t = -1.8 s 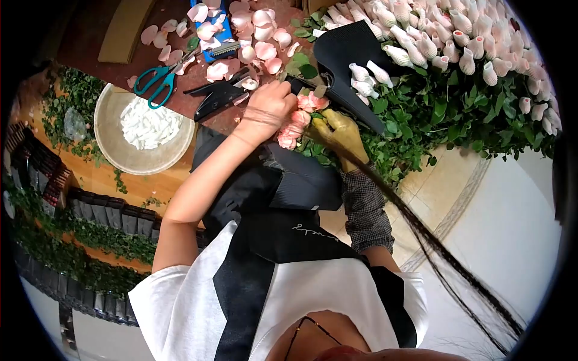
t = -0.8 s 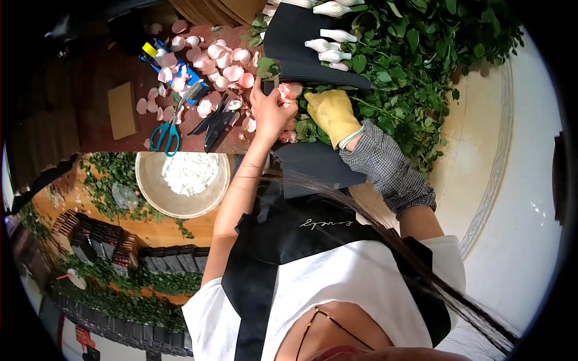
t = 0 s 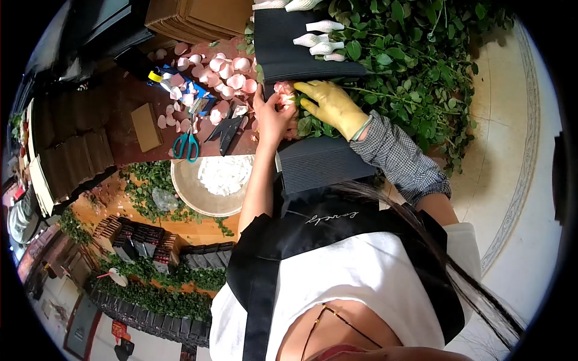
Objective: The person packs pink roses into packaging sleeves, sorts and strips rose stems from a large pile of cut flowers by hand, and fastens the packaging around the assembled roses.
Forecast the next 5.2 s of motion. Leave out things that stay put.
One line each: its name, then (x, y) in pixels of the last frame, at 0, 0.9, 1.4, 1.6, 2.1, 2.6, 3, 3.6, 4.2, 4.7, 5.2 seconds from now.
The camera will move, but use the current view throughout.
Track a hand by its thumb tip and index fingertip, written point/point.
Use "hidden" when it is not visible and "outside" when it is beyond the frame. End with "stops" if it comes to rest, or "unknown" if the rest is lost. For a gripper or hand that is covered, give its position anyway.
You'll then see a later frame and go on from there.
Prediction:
black corrugated wrapping sheet: (312, 113) (312, 113) (312, 113) (312, 113) (312, 113) (312, 113) (312, 113) (318, 107) (326, 106) (333, 123) (326, 128)
left hand: (293, 106)/(281, 94) (256, 96)/(255, 97) (280, 96)/(278, 94) (234, 99)/(226, 95) (277, 94)/(273, 89) (305, 110)/(295, 113) (318, 126)/(302, 125) (316, 117)/(307, 114) (316, 109)/(306, 100) (330, 126)/(324, 115) (150, 157)/(149, 155)
right hand: (302, 101)/(296, 85) (303, 101)/(298, 84) (303, 102)/(298, 84) (303, 101)/(297, 84) (303, 101)/(298, 84) (303, 101)/(297, 85) (367, 69)/(370, 42) (377, 58)/(370, 36) (417, 101)/(397, 74) (316, 109)/(300, 92) (313, 129)/(304, 91)

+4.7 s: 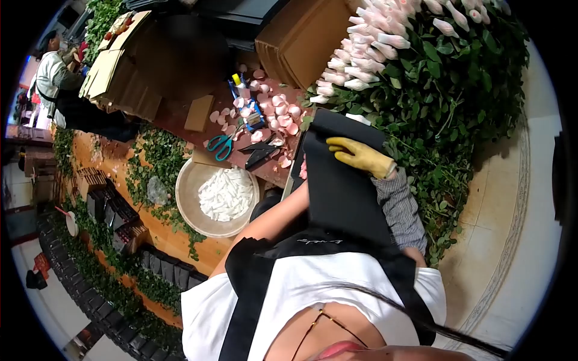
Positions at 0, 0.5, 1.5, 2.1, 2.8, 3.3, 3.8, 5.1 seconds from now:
black corrugated wrapping sheet: (343, 176) (334, 182) (321, 182) (325, 176) (345, 166) stops
brown cardboard strip: (210, 159) (201, 153) (318, 160) (321, 156) (335, 159) stops
leafy rose with netted bud: hidden hidden hidden hidden hidden (479, 88) (425, 146) (384, 200)
left hand: (339, 179)/(338, 171) (197, 130)/(195, 129) (317, 152)/(308, 150) (320, 197)/(319, 180) (322, 191)/(328, 179) (327, 193)/(330, 181) (321, 193)/(324, 176) (319, 175)/(320, 171)
right hand: (337, 156)/(330, 142) (326, 177)/(331, 148) (341, 162)/(345, 159) (328, 171)/(330, 152) (409, 164)/(409, 162) (478, 88)/(485, 82) (445, 154)/(443, 154) (500, 66)/(512, 66)

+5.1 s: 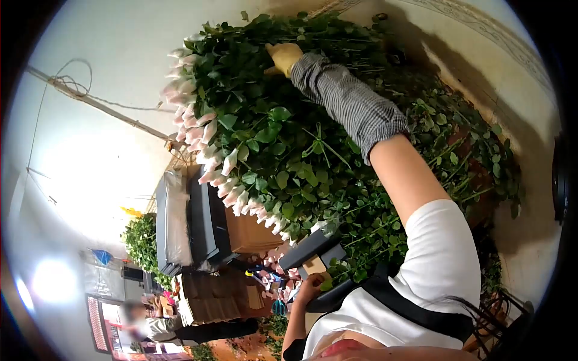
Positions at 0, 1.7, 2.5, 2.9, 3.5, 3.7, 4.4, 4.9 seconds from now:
bunch of leafy roses with netted buds: (262, 59) (222, 51) (357, 211) (347, 201) (335, 187) (334, 197) (361, 200) (359, 205)
right hand: (268, 71)/(269, 45) (243, 9)/(246, 5) (376, 214)/(379, 209) (367, 204)/(356, 197) (350, 173)/(339, 168) (351, 195)/(337, 173) (379, 195)/(373, 190) (396, 239)/(390, 224)

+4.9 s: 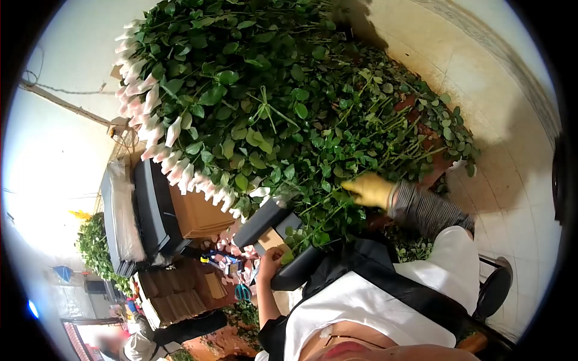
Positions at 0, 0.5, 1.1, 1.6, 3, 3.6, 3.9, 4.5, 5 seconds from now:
few leafy roses with netted buds: hidden hidden hidden (215, 54) (253, 137) (289, 164) (290, 162) (290, 156) hidden
leafy rose with netted bud: hidden hidden hidden hidden hidden hidden hidden (296, 135) (290, 119)
right hand: (354, 199)/(345, 186) (336, 169)/(325, 155) (319, 69)/(316, 55) (230, 63)/(222, 55) (295, 124)/(288, 123) (309, 149)/(302, 140) (307, 144)/(299, 140) (303, 116)/(292, 109) (315, 88)/(305, 81)

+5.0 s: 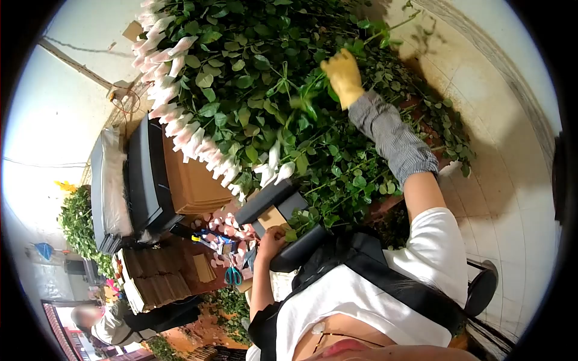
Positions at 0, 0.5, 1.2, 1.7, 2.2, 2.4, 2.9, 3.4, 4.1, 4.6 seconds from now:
leafy rose with netted bud: (312, 95) (318, 178) (333, 205) (330, 202) (330, 202) (330, 202) (330, 202) (330, 202) hidden hidden
leafy rose with netted bud: hidden hidden hidden hidden hidden hidden (251, 48) (256, 145) (321, 202) (325, 203)
left hand: (285, 238)/(283, 232) (284, 238)/(280, 232) (275, 236)/(276, 227) (282, 243)/(276, 232) (276, 245)/(272, 232) (280, 235)/(274, 228) (278, 232)/(273, 226) (281, 242)/(277, 234) (276, 240)/(273, 228) (273, 243)/(264, 230)
right hand: (336, 71)/(327, 64) (358, 137)/(345, 136) (357, 196)/(352, 195) (357, 200)/(350, 184) (353, 197)/(345, 183) (335, 166)/(329, 150) (257, 54)/(250, 45) (269, 127)/(271, 131) (338, 200)/(334, 190) (250, 60)/(245, 52)

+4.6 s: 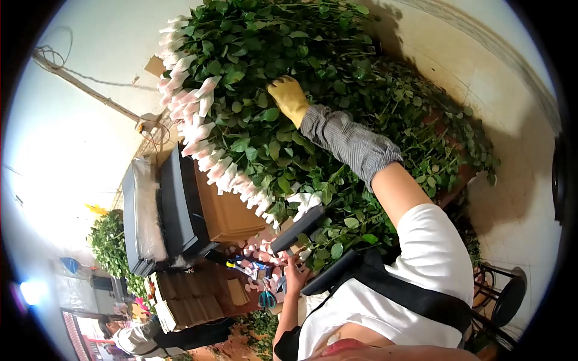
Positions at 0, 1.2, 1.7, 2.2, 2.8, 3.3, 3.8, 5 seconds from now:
leafy rose with netted bud: (268, 88) (342, 219) (348, 217) (348, 217) (348, 217) (348, 217) (348, 217) hidden
pale-leaved rose with netted bud: hidden hidden hidden (321, 66) (324, 97) (341, 132) (324, 132) (354, 240)
left hand: (306, 268)/(297, 256) (306, 268)/(303, 250) (308, 270)/(302, 251) (305, 271)/(302, 250) (308, 271)/(302, 251) (311, 266)/(302, 250) (311, 265)/(302, 250) (311, 270)/(311, 263)
right hand: (274, 93)/(268, 86) (355, 209)/(346, 199) (331, 82)/(329, 73) (345, 73)/(341, 64) (366, 100)/(367, 99) (426, 150)/(420, 136) (364, 137)/(358, 131) (314, 270)/(302, 259)

